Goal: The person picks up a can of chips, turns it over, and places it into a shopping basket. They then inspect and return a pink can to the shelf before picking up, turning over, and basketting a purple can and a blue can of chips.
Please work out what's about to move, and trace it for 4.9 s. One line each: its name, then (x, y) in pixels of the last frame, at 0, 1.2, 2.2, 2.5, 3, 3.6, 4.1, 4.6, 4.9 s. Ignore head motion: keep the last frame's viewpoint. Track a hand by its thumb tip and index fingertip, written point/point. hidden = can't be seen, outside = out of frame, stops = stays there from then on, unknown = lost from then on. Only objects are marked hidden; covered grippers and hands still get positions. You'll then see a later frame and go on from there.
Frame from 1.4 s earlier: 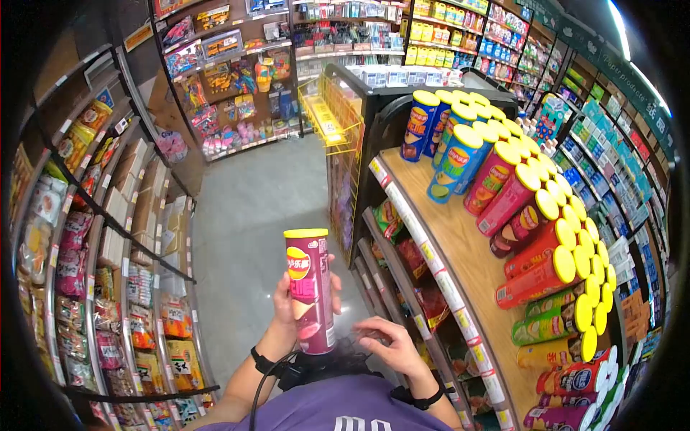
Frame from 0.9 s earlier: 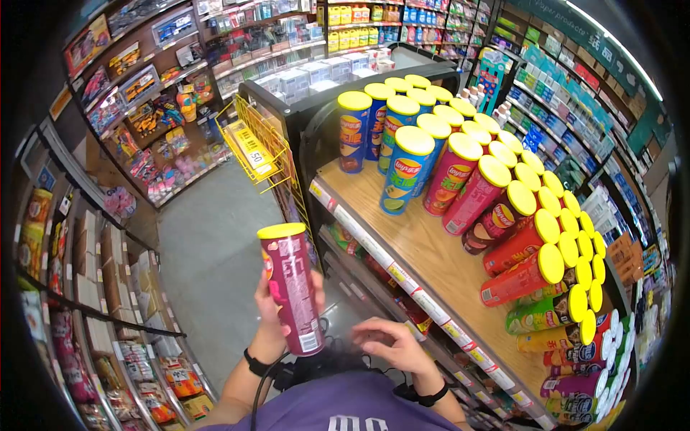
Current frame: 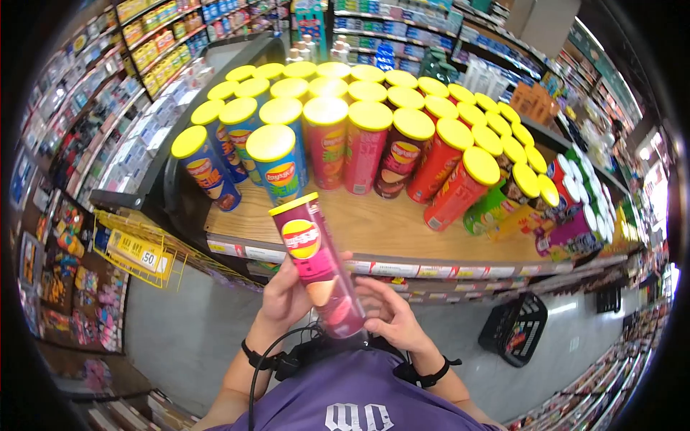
maroon Lay's chip can with yellow lid: (319, 267) (408, 278) (416, 186) (412, 185) (407, 185) stops
red chip can with yellow lid: (460, 191) (460, 191) (460, 191) (460, 191) (460, 191) (460, 191) (452, 191) (442, 191) (440, 192)
left hand: (295, 269)/(328, 241) (386, 295)/(379, 238) (418, 207)/(402, 163) (413, 208)/(397, 161) (412, 208)/(395, 166) (406, 220)/(388, 175) (403, 221)/(389, 176) (403, 220)/(391, 176) (380, 228)/(363, 183)
right hand: (360, 326)/(357, 283) (444, 302)/(387, 303) (452, 323)/(428, 307) (450, 319)/(425, 307) (446, 318)/(421, 306) (469, 234)/(478, 215) (433, 218)/(458, 190) (425, 219)/(449, 189) (447, 255)/(475, 224)

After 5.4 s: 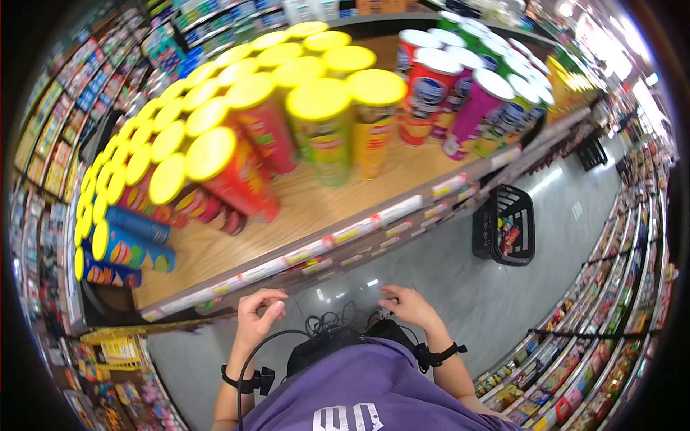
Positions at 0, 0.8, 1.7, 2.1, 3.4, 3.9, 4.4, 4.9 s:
maroon Lay's chip can with yellow lid: hidden hidden hidden hidden (512, 228) (513, 234) (535, 230) (563, 212)
left hand: (279, 304)/(283, 297) (514, 265)/(513, 264) (550, 195)/(548, 197) (545, 190)/(544, 193) (538, 222)/(534, 223) (540, 220)/(536, 222) (547, 218)/(542, 220) (546, 228)/(543, 227)
right hand: (382, 301)/(383, 288) (514, 317)/(512, 310) (568, 256)/(567, 255) (568, 251)/(566, 251) (510, 234)/(511, 227) (514, 235)/(514, 231) (539, 234)/(541, 231) (570, 224)/(560, 224)

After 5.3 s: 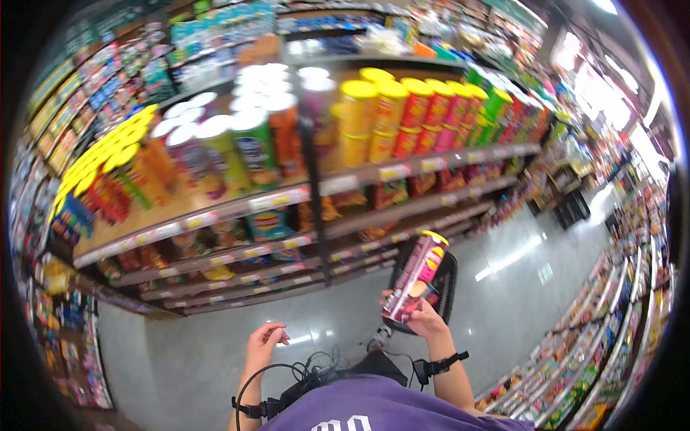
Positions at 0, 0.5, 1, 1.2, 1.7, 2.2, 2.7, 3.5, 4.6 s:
maroon Lay's chip can with yellow lid: (415, 277) (312, 317) (302, 348) (309, 357) (325, 345) (297, 357) (268, 367) (181, 373) (145, 373)
left hand: (281, 331)/(286, 328) (223, 372)/(227, 367) (229, 379)/(233, 373) (232, 382)/(236, 374) (225, 381)/(232, 376) unknown
right hand: (410, 315)/(397, 287) (312, 359)/(301, 322) (319, 388)/(301, 352) (324, 396)/(306, 359) (343, 387)/(319, 346) unknown

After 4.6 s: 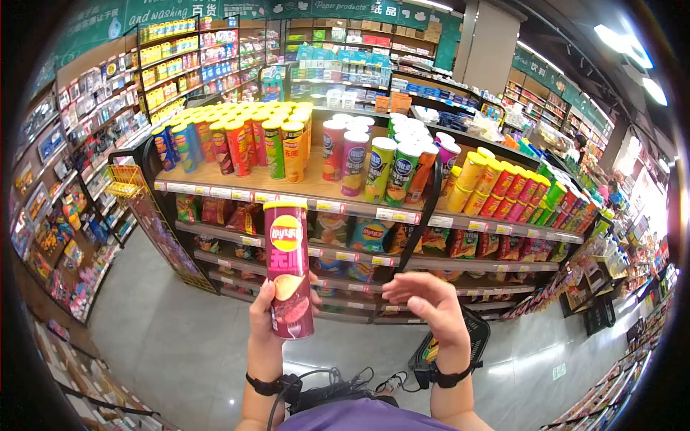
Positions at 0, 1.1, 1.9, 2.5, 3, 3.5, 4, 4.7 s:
maroon Lay's chip can with yellow lid: (289, 269) (315, 268) (380, 265) (370, 269) (376, 274) (382, 271) (369, 274) (351, 271)
left hand: (265, 283)/(305, 270) (303, 290)/(309, 252) (354, 359)/(351, 283) (345, 348)/(344, 293) (349, 353)/(351, 302) (342, 350)/(347, 306) (353, 362)/(340, 279) (343, 348)/(331, 274)
right hand: (406, 302)/(395, 277) (341, 319)/(343, 276) (398, 298)/(384, 259) (392, 305)/(374, 264) (400, 309)/(375, 270) (404, 309)/(399, 264) (370, 314)/(401, 266) (350, 312)/(381, 256)

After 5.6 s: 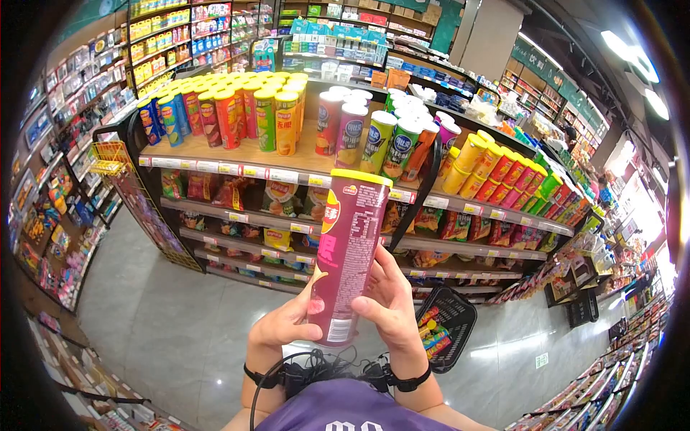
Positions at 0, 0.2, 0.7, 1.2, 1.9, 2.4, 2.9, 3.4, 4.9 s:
maroon Lay's chip can with yellow lid: (347, 256) (340, 258) (329, 263) (314, 255) (246, 272) (182, 245) (172, 195) (181, 136) (202, 124)
left hand: (318, 333)/(337, 271) (322, 335)/(340, 273) (326, 343)/(340, 291) (330, 327)/(323, 271) (236, 312)/(212, 273) (189, 280)/(172, 253) (176, 215)/(173, 194) (195, 147)/(190, 133) (204, 139)/(201, 132)
right hand: (350, 303)/(365, 237) (348, 303)/(361, 237) (342, 310)/(353, 242) (334, 301)/(348, 244) (255, 278)/(270, 231) (190, 254)/(187, 218) (189, 190)/(186, 165) (217, 191)/(217, 182) (216, 176)/(221, 170)

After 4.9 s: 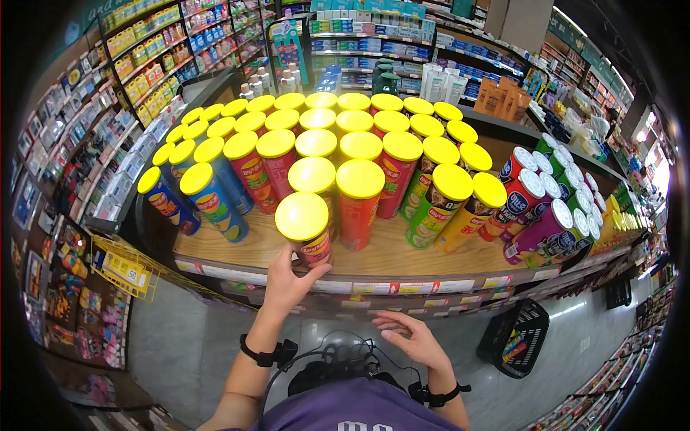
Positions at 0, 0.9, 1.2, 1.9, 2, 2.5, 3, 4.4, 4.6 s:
left hand: (328, 267)/(308, 243) (324, 277)/(298, 240) (316, 296)/(300, 273) (527, 362)/(526, 362) (539, 367)/(539, 367) (571, 360)/(571, 359) (598, 329)/(598, 328) (570, 329)/(569, 330) (566, 332)/(563, 334)
right hand: (384, 335)/(380, 313) (389, 349)/(390, 331) (420, 360)/(424, 342) (529, 403)/(533, 391) (536, 408)/(540, 398) (552, 409)/(553, 402) (588, 375)/(588, 370) (537, 346)/(537, 343) (531, 344)/(532, 340)

